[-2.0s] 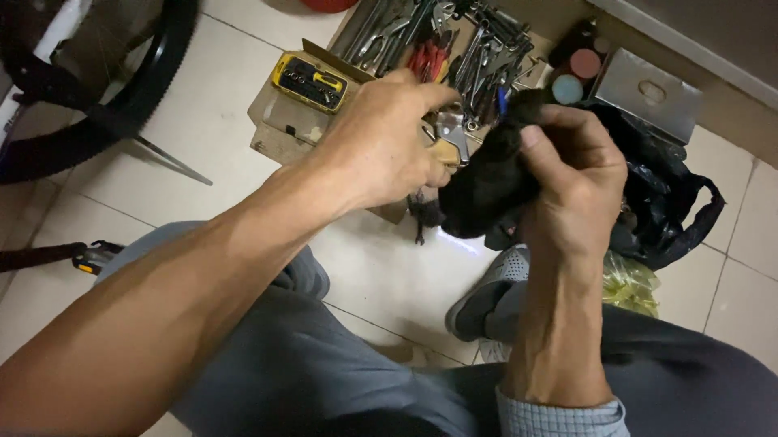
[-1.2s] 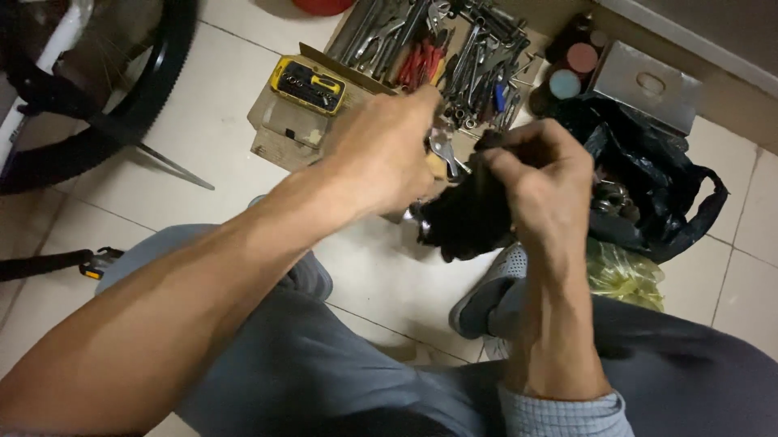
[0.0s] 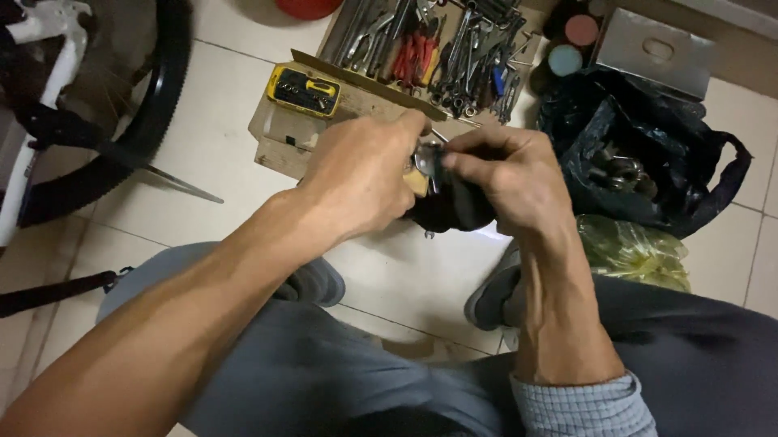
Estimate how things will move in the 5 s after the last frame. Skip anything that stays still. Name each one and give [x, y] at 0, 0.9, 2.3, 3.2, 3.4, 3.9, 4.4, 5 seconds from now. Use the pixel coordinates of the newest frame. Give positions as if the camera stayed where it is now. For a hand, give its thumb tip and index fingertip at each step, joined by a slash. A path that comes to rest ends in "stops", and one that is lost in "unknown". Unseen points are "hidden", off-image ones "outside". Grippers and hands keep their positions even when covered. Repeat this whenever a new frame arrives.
brake lever with tan handle and metal clamp: [421, 177] [411, 101] [398, 134] [534, 155] [561, 157] [589, 151] [583, 170] [581, 172]
black rag: [455, 202] [443, 178] [448, 266] stops
black cloth with red label: hidden hidden [511, 175] [626, 172] [635, 184] [566, 195] [573, 214] [573, 215]
left hand: [401, 199]/[412, 144] [419, 82]/[400, 62] [400, 105]/[395, 81] [537, 121]/[535, 118] [563, 123]/[557, 122] [585, 146]/[579, 147] stops
right hand: [437, 163]/[445, 146] [482, 137]/[497, 125] [510, 222]/[513, 212] [738, 147]/[705, 127] [707, 187]/[683, 164] [568, 190]/[590, 164] [567, 208]/[575, 179] [570, 220]/[577, 181]

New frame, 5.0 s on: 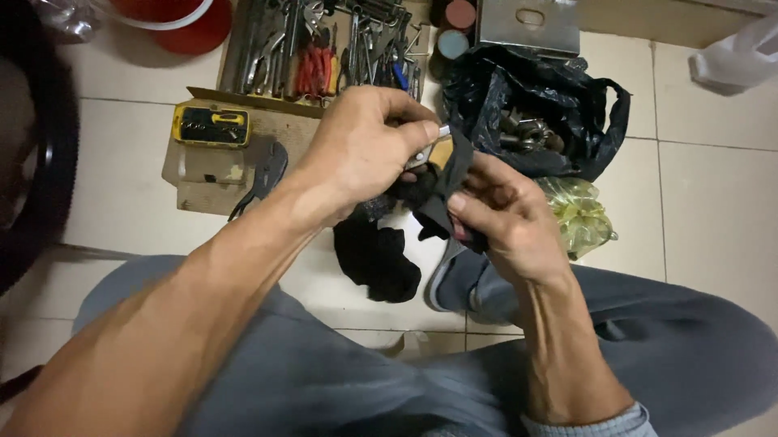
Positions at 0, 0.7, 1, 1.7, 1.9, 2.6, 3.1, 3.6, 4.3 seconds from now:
brake lever with tan handle and metal clamp: [439, 151] [449, 157] [450, 153] [458, 158] [468, 147] [480, 133] [484, 165] [483, 174] [457, 174]
black cloth with red label: [445, 192] [451, 217] [461, 199] [446, 224] [458, 223] [542, 133] [518, 136] [504, 182] [499, 168]
left hand: [430, 128]/[435, 126] [441, 151]/[454, 127] [446, 164]/[466, 137] [455, 160]/[472, 133] [484, 171]/[489, 121] [482, 161]/[482, 151] [490, 188]/[478, 165] [463, 194]/[485, 154] [459, 168]/[461, 156]
right hand: [443, 197]/[441, 159] [466, 203]/[472, 214] [469, 173]/[462, 186] [460, 193]/[458, 198] [462, 185]/[462, 173] [545, 140]/[558, 102] [539, 135]/[547, 134] [521, 144]/[534, 126] [511, 144]/[524, 131]

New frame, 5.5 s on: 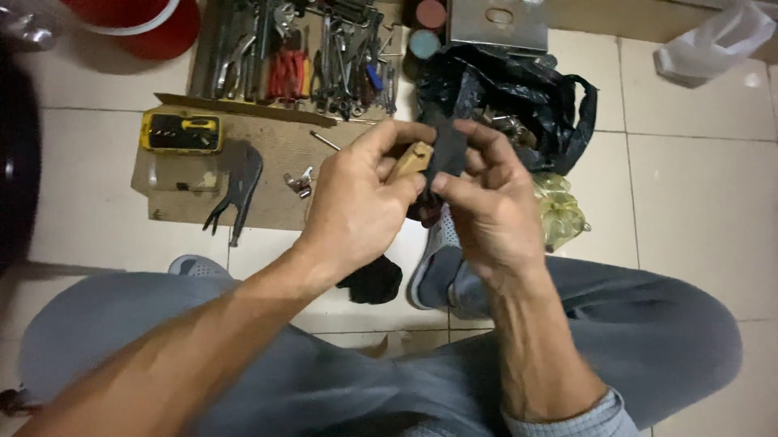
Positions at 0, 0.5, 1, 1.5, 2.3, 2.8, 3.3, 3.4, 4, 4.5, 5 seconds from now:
brake lever with tan handle and metal clamp: [413, 160] [417, 162] [409, 168] [410, 192] [398, 190] [402, 195] [436, 157] [456, 155] [432, 177] [420, 170] [381, 132]
black cloth with red label: [445, 160] [452, 169] [443, 172] [451, 196] [438, 193] [440, 207] [481, 173] [480, 176] [455, 212] [463, 184] [455, 190]
left hand: [415, 186]/[432, 137] [424, 184]/[431, 141] [425, 188]/[428, 146] [429, 177]/[428, 162] [415, 144]/[411, 141] [424, 154]/[411, 151] [442, 159]/[426, 155] [443, 162]/[433, 156] [444, 197]/[445, 168] [430, 191]/[424, 149] [419, 192]/[428, 152]
right hand: [429, 180]/[457, 122] [461, 158]/[473, 139] [444, 162]/[454, 139] [460, 144]/[454, 154] [436, 165]/[440, 154] [441, 169]/[453, 158] [498, 152]/[520, 139] [491, 155]/[517, 145] [457, 161]/[471, 153] [487, 146]/[493, 146] [478, 143]/[482, 147]

